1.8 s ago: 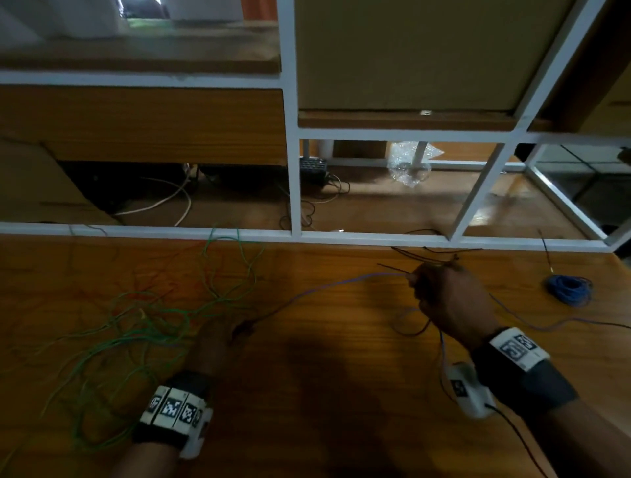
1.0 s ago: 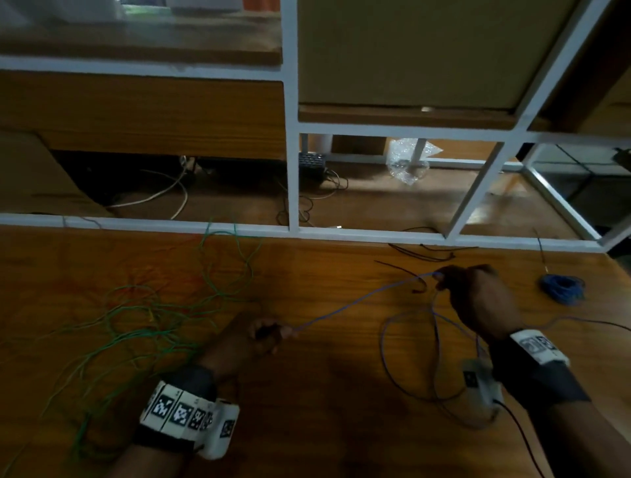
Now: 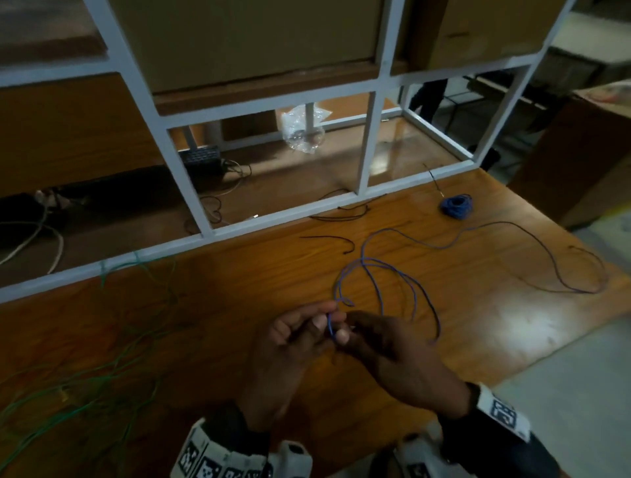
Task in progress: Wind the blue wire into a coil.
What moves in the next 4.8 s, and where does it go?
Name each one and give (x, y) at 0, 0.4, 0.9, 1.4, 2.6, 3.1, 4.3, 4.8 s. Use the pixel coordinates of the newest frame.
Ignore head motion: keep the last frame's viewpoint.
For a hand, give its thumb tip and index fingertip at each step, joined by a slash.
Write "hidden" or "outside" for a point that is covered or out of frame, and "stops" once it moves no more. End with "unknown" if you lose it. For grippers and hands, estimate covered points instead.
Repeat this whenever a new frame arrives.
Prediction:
long blue wire: (365, 262) (368, 283) (422, 279) (443, 298) (360, 297) (376, 226) (346, 287) (417, 208)
left hand: (325, 322)/(333, 307) (360, 339)/(367, 329) (395, 320)/(416, 328) (427, 305)/(427, 306) (359, 231)/(361, 232) (362, 263)/(369, 271) (366, 235)/(368, 227) (375, 277)/(365, 293)
right hand: (336, 334)/(329, 338) (365, 332)/(352, 370) (450, 344)/(417, 350) (453, 269)/(444, 276) (352, 328)/(331, 332) (388, 211)/(366, 193) (340, 308)/(330, 315) (429, 187)/(409, 180)

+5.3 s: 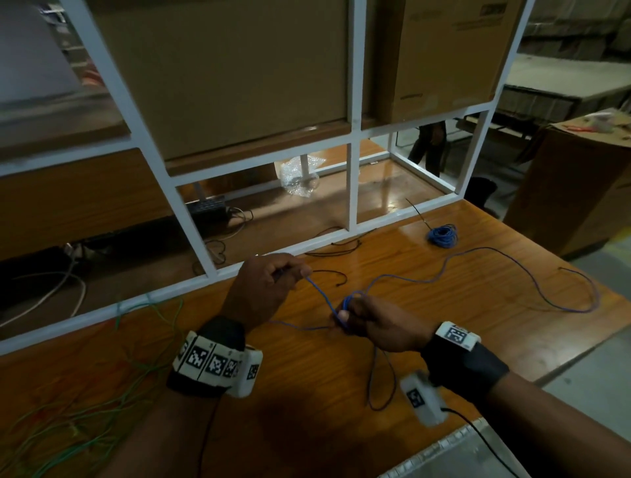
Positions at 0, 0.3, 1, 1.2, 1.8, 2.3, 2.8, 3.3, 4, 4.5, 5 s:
long blue wire: (343, 306) (335, 328) (398, 225) (399, 227) (333, 300) (367, 236) (350, 247) (321, 305) (332, 256) (347, 289) (326, 295)
left hand: (304, 266)/(307, 267) (305, 242)/(308, 246) (341, 306)/(336, 324) (327, 307)/(326, 316) (314, 240)/(319, 239) (355, 295)/(360, 298) (333, 303)/(339, 306) (310, 291)/(307, 290) (337, 298)/(341, 314) (288, 283)/(296, 293) (311, 256)/(322, 263)
right hand: (339, 312)/(345, 330) (328, 321)/(312, 335) (400, 211)/(380, 208) (387, 235)/(377, 236) (328, 311)/(328, 332) (379, 216)/(356, 215) (338, 265)/(328, 262) (312, 316)/(314, 340) (343, 230)/(325, 232) (339, 306)/(340, 321) (322, 292)/(310, 313)

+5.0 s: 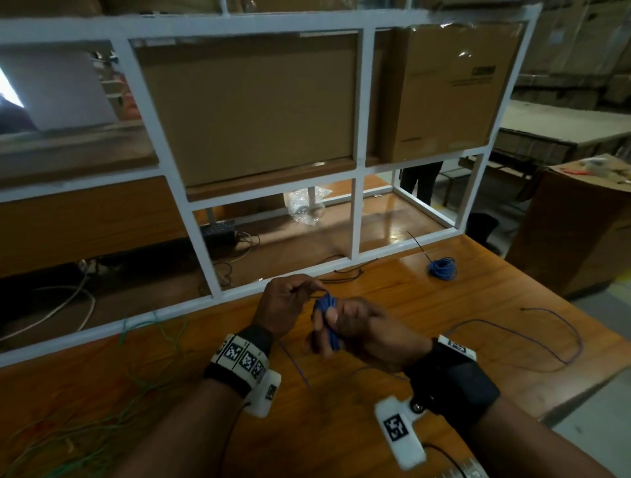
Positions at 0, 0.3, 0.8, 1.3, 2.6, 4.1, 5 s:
long blue wire: (327, 317) (362, 259) (350, 315) (346, 290) (359, 270) (363, 295) (362, 361)
left hand: (315, 281)/(325, 287) (322, 303)/(338, 311) (311, 292)/(316, 295) (328, 308)/(345, 303) (353, 308)/(367, 319) (352, 340)/(362, 345) (337, 297)/(341, 297)
right hand: (324, 313)/(312, 333) (371, 242)/(347, 244) (341, 323)/(346, 347) (355, 265)/(336, 271) (375, 247)/(354, 247) (356, 316)/(353, 321) (355, 363)/(360, 387)

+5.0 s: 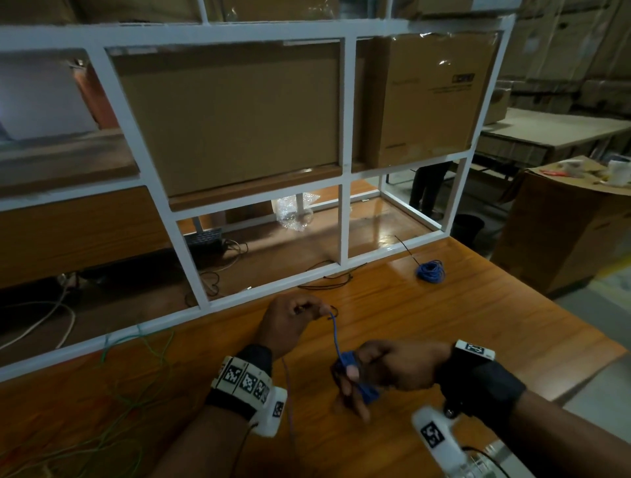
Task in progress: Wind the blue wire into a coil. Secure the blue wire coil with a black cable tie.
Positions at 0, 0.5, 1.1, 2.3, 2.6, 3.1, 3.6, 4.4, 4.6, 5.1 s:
long blue wire: (352, 371) (365, 271) (345, 370) (333, 368) (340, 327) (341, 340) (351, 331) (328, 339) (307, 350) (295, 342)
left hand: (325, 306)/(329, 306) (352, 336)/(364, 345) (329, 328)/(330, 331) (317, 313)/(317, 317) (329, 332)/(334, 332) (340, 297)/(343, 271) (344, 336)/(358, 327) (316, 333)/(325, 323) (294, 340)/(307, 339) (287, 327)/(298, 340)
right hand: (344, 373)/(350, 398) (351, 272)/(338, 281) (334, 379)/(350, 405) (326, 371)/(341, 402) (351, 313)/(352, 339) (349, 317)/(362, 343) (363, 307)/(374, 334) (335, 327)/(329, 322) (313, 333)/(307, 333) (307, 329)/(304, 328)

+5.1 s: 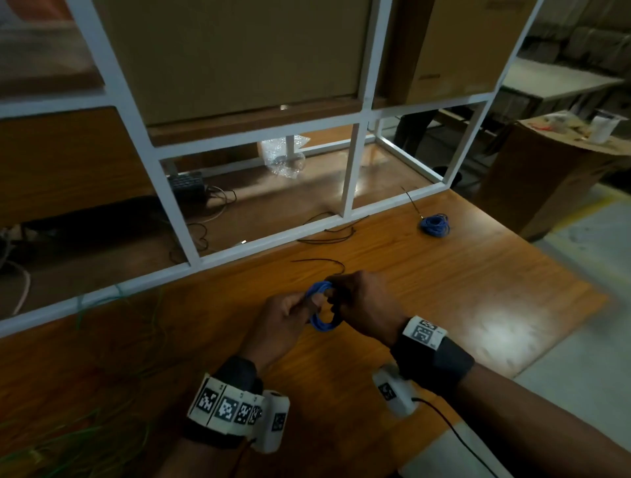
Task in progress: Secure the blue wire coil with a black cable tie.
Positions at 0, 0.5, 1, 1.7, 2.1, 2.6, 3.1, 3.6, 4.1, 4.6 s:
long blue wire: (322, 306) (327, 278) (300, 273) (286, 281) (302, 283) (297, 278) (288, 278) (287, 285) (297, 282) (301, 280)
black cable tie: (324, 259) (320, 257) (316, 255) (299, 297) (297, 288) (302, 296) (295, 300) (301, 288) (303, 263) (306, 264)
left hand: (321, 292)/(326, 304) (317, 269)/(324, 280) (291, 264)/(298, 276) (278, 272)/(286, 275) (292, 280)/(298, 274) (286, 277)/(289, 268) (278, 272)/(283, 272) (280, 279)/(273, 270) (286, 284)/(283, 268) (293, 284)/(291, 270)
right hand: (332, 291)/(326, 289) (331, 249)/(340, 267) (327, 259)/(331, 261) (313, 302)/(312, 311) (315, 302)/(308, 303) (329, 287)/(323, 296) (307, 321)/(306, 297) (304, 272)/(301, 267) (306, 256)/(300, 250) (311, 259)/(306, 254)

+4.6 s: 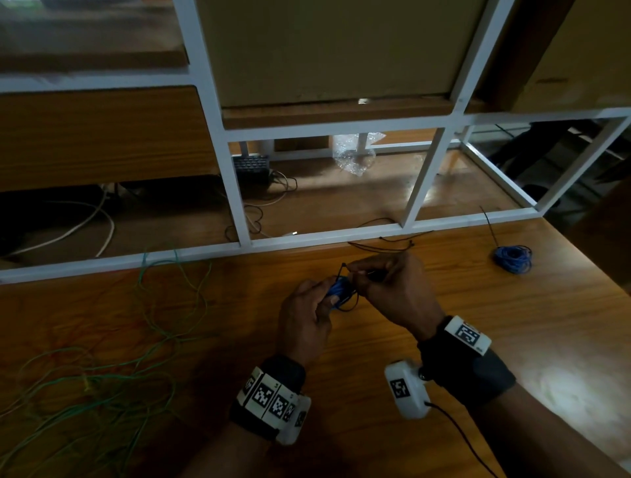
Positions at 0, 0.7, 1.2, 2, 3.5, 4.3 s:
long blue wire: (341, 291) (342, 291) (356, 302) (364, 322) (348, 342) (359, 338)
black cable tie: (349, 276) (351, 289) (361, 288) (382, 281) (366, 271) hidden
left hand: (331, 294)/(333, 277) (328, 293)/(338, 267) (335, 300)/(354, 276) (363, 308)/(367, 285) (339, 313)/(349, 299) (351, 313)/(356, 305)
right hand: (355, 273)/(351, 265) (354, 281)/(350, 283) (362, 267)/(363, 273) (403, 229)/(401, 226) (356, 284)/(358, 295) (367, 330)/(360, 322)

